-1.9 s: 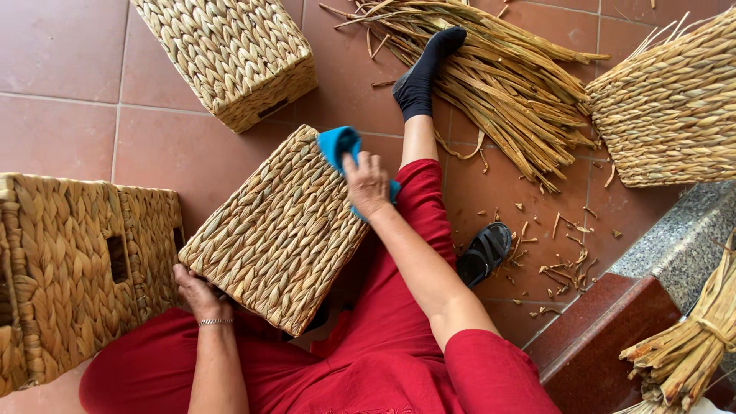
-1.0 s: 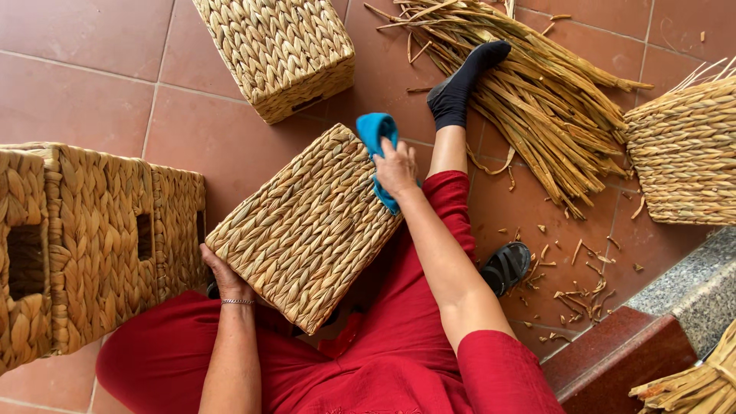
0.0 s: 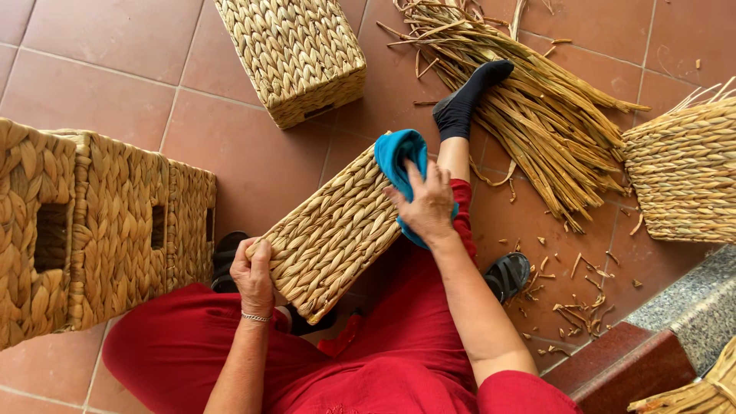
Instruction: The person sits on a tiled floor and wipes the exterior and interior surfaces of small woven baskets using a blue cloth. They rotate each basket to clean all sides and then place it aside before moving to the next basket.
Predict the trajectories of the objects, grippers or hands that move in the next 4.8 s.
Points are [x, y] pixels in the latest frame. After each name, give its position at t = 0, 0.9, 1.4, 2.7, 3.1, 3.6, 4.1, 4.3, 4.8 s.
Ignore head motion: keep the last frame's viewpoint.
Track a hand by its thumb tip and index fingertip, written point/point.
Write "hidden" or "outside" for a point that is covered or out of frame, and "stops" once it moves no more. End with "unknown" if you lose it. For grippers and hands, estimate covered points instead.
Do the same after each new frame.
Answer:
small woven rectangular basket: [333, 230] [348, 225] [345, 227] [351, 223] [350, 221] [351, 220] [359, 223] [363, 218] [366, 170]
blue cloth: [404, 164] [345, 190] [408, 144] [352, 185] [349, 191] [426, 147] [445, 182] [455, 165] [402, 199]
left hand: [259, 245]/[265, 246] [260, 233]/[272, 246] [256, 231]/[270, 246] [267, 226]/[278, 238] [265, 224]/[275, 236] [272, 222]/[281, 231] [322, 203]/[301, 215] [313, 204]/[302, 214] [286, 206]/[286, 194]
right hand: [399, 181]/[414, 160] [357, 220]/[351, 202] [398, 170]/[402, 149] [377, 209]/[364, 190] [363, 221]/[357, 206] [422, 166]/[428, 148] [438, 158]/[435, 158] [459, 157]/[456, 150] [401, 231]/[411, 206]

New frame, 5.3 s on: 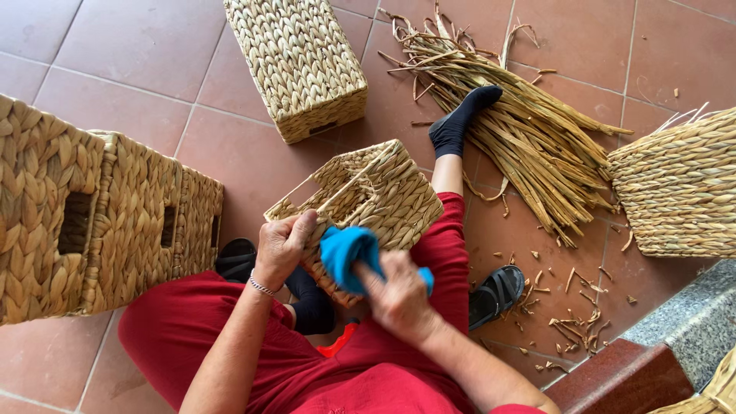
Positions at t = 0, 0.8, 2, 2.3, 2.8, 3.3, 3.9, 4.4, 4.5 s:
small woven rectangular basket: [362, 213] [359, 221] [361, 202] [351, 219] [353, 206] [345, 204] [298, 190] [312, 89] [315, 70]
blue cloth: [352, 255] [380, 190] [329, 262] [405, 135] [343, 227] [426, 205] [432, 194] [428, 184] [423, 153]
left hand: [313, 215]/[315, 220] [315, 221]/[316, 237] [290, 214]/[297, 237] [305, 224]/[310, 239] [292, 219]/[302, 234] [278, 203]/[295, 221] [156, 184]/[186, 189] [172, 33]/[176, 24] unknown
right hand: [377, 279]/[364, 252] [394, 217]/[394, 193] [360, 279]/[342, 257] [405, 163]/[411, 140] [373, 247]/[362, 230] [431, 191]/[429, 182] [468, 189]/[419, 174] [443, 130]/[421, 133] [438, 88]/[414, 104]

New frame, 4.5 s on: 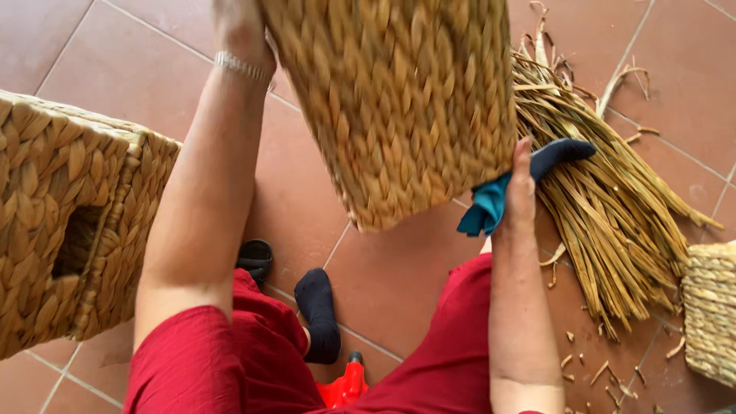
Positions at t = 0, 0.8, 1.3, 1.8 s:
small woven rectangular basket: [397, 98] [387, 47] outside outside
blue cloth: [486, 207] [470, 138] [434, 181] [261, 208]
right hand: [531, 142]/[492, 145] [479, 95]/[470, 103] [438, 158]/[431, 157] [254, 196]/[262, 168]

